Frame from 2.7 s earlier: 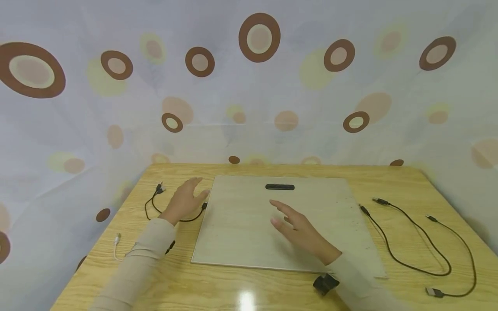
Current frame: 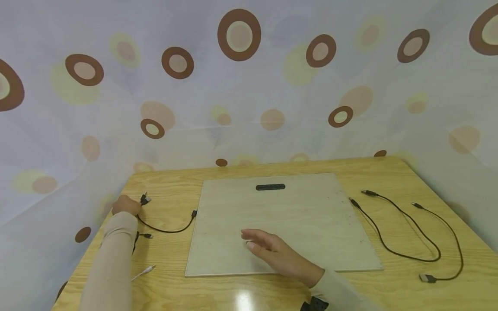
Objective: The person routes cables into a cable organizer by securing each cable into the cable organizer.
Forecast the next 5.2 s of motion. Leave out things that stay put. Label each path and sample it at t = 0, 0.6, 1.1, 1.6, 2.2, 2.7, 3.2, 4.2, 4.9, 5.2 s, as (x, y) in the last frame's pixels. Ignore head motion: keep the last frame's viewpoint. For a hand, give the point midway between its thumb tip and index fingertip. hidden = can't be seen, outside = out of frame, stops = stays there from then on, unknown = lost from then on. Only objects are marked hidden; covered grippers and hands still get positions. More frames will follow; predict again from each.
medium-length black USB cable: (162, 231) (162, 231) (162, 231) (162, 231) (162, 231) (162, 231) (160, 230) (165, 231) (179, 225) (186, 221)
short black USB cable: (139, 225) (138, 222) (133, 216) (130, 217) (125, 217) (124, 217) (130, 224) stops
left hand: (146, 203) (148, 202) (152, 197) (147, 194) (148, 198) (147, 200) (151, 201) (153, 202) (160, 198) (164, 195)
right hand: (250, 233) (250, 234) (241, 231) (219, 222) (203, 222) (205, 220) (207, 216) (205, 215) (219, 218) (225, 215)

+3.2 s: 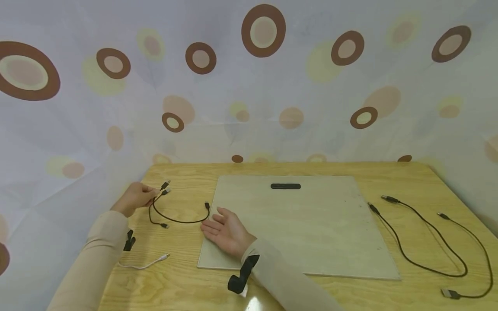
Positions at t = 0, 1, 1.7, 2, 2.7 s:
medium-length black USB cable: (177, 221) (182, 223) (195, 218) (201, 214) (212, 214)
left hand: (169, 192) (171, 194) (178, 191) (181, 188) (195, 187)
right hand: (222, 211) (220, 210) (234, 214) (240, 212) (255, 213)

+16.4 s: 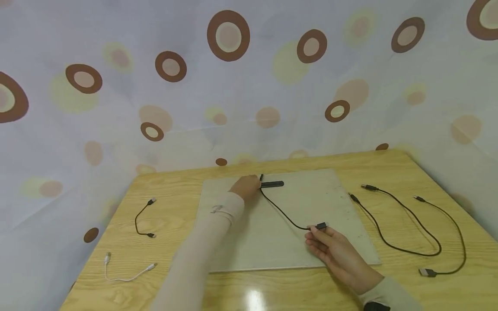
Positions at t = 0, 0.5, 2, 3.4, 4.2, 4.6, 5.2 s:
left hand: (262, 187) (264, 182) (263, 183) (263, 181) (255, 184) (226, 183) (181, 184)
right hand: (313, 224) (315, 228) (312, 228) (322, 226) (309, 225) (294, 227) (265, 226)

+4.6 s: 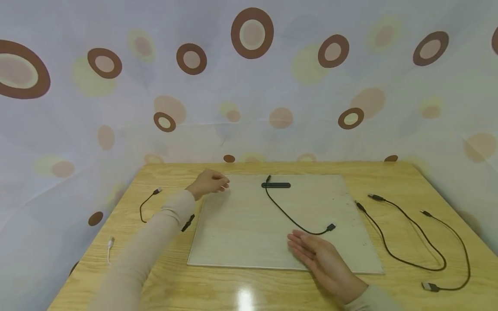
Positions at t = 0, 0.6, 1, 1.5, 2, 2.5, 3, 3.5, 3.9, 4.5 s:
short black USB cable: (141, 208) (141, 208) (141, 208) (141, 208) (141, 208) (146, 211) (147, 212) (144, 213) (141, 215) (153, 208)
left hand: (234, 180) (189, 177) (174, 179) (163, 180) (163, 184) (165, 187) (167, 192) (163, 192) (161, 191) (166, 185)
right hand: (302, 229) (274, 226) (262, 226) (253, 222) (242, 229) (237, 232) (236, 234) (236, 238) stops

